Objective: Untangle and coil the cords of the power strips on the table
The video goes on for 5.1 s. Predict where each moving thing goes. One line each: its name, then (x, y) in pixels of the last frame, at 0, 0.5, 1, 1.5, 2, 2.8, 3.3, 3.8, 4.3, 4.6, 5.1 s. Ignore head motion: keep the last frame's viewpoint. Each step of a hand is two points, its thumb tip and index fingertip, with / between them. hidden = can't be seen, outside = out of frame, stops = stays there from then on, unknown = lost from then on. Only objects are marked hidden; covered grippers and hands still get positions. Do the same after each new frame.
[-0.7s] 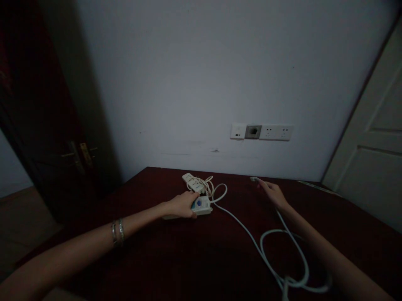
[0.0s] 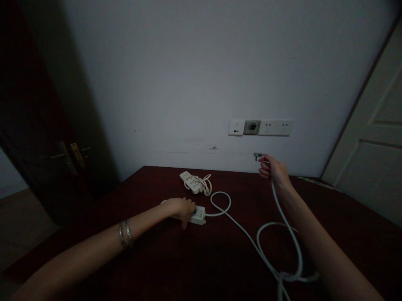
white power strip with blue sockets and cord: (192, 214) (184, 211) (182, 208) (183, 205) (182, 205) (182, 206) (182, 206) (184, 207) (184, 206) (186, 209) (182, 209)
left hand: (183, 228)/(194, 211) (272, 238)/(257, 221) (233, 174)/(233, 175) (203, 154)/(202, 155) (215, 159)/(215, 159) (220, 167)/(219, 166) (224, 163)/(223, 179) (218, 158)/(220, 163) (222, 157)/(226, 159) (217, 163)/(225, 173) (236, 201)/(240, 204)
right hand: (263, 154)/(261, 162) (256, 155)/(253, 163) (285, 142)/(274, 150) (267, 157)/(258, 166) (238, 170)/(246, 179) (237, 162)/(242, 173) (230, 174)/(232, 178) (225, 173)/(231, 179) (221, 175)/(221, 180) (244, 157)/(244, 161) (265, 156)/(264, 159)

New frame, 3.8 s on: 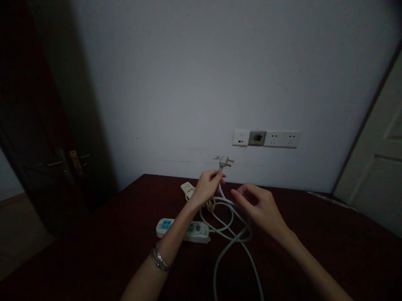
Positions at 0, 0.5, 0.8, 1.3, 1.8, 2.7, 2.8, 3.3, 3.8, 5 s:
left hand: (224, 173)/(226, 179) (229, 173)/(233, 175) (223, 177)/(231, 189) (245, 225)/(249, 228) (215, 245)/(220, 249) outside outside outside (204, 213)/(213, 212) (238, 190)/(241, 186)
right hand: (233, 193)/(240, 200) (229, 196)/(228, 199) (255, 175)/(254, 179) (276, 172)/(275, 176) (277, 178)/(277, 180) (308, 193)/(314, 191) (313, 195)/(318, 192) (324, 198)/(335, 198) (280, 176)/(276, 176) (235, 195)/(243, 196)

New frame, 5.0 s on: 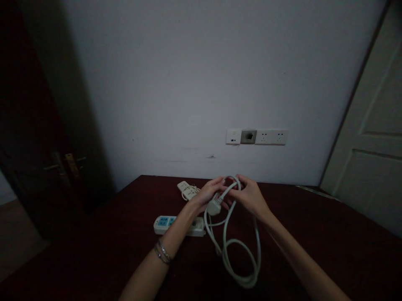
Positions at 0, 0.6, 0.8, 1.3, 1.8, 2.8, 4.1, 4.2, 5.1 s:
left hand: (227, 184)/(231, 180) (232, 209)/(246, 204) (229, 200)/(239, 202) (217, 193)/(221, 187) (218, 198)/(223, 192) (215, 183)/(218, 178) (226, 211)/(238, 207) (226, 211)/(239, 208) (234, 249)/(228, 242)
right hand: (224, 188)/(232, 189) (232, 180)/(238, 169) (236, 181)/(231, 175) (239, 199)/(233, 199) (237, 191)/(237, 195) (233, 188)/(226, 179) (251, 177)/(246, 174) (250, 176)/(248, 174) (266, 179)/(268, 178)

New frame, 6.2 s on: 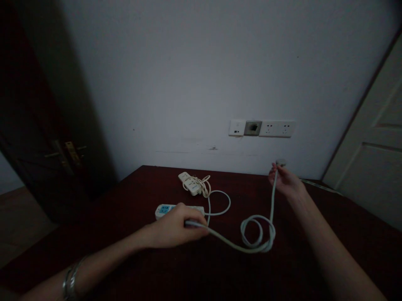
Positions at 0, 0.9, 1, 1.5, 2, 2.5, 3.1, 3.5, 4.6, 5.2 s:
white power strip with blue sockets and cord: (178, 211) (181, 214) (181, 214) (181, 215) (185, 215) (188, 215) (233, 269) (211, 222) (209, 195) (210, 187)
left hand: (208, 234)/(206, 236) (194, 200)/(190, 205) (198, 199)/(195, 205) (208, 175)/(204, 184) (189, 217)/(190, 206) (181, 225)/(186, 209) (206, 273)/(223, 243) (200, 247)/(203, 216) (212, 204)/(206, 190) (211, 200)/(202, 186)
right hand: (274, 167)/(276, 166) (231, 179)/(233, 178) (228, 176)/(231, 178) (222, 180)/(220, 183) (236, 182)/(235, 182) (243, 191)/(237, 189) (254, 166)/(253, 169) (261, 177)/(262, 182) (249, 174)/(249, 177) (255, 179)/(253, 177)

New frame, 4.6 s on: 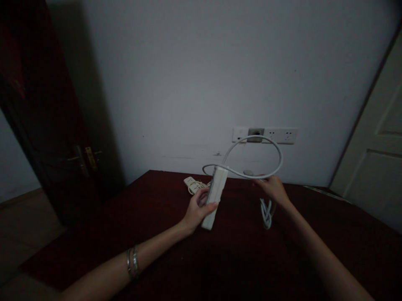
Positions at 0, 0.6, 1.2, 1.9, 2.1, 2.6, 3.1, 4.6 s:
white power strip with blue sockets and cord: (214, 197) (215, 189) (214, 188) (205, 198) (202, 203) (200, 210) (198, 210) (180, 186)
left hand: (218, 204)/(211, 192) (216, 201)/(208, 188) (214, 200)/(207, 189) (203, 209)/(199, 194) (202, 211)/(200, 197) (200, 218)/(201, 203) (197, 217)/(196, 203) (182, 191)/(175, 187)
right hand: (253, 178)/(253, 182) (257, 183)/(256, 181) (260, 169)/(265, 165) (258, 145)/(260, 152) (250, 141)/(253, 147) (240, 141)/(246, 150) (254, 126)/(255, 133) unknown

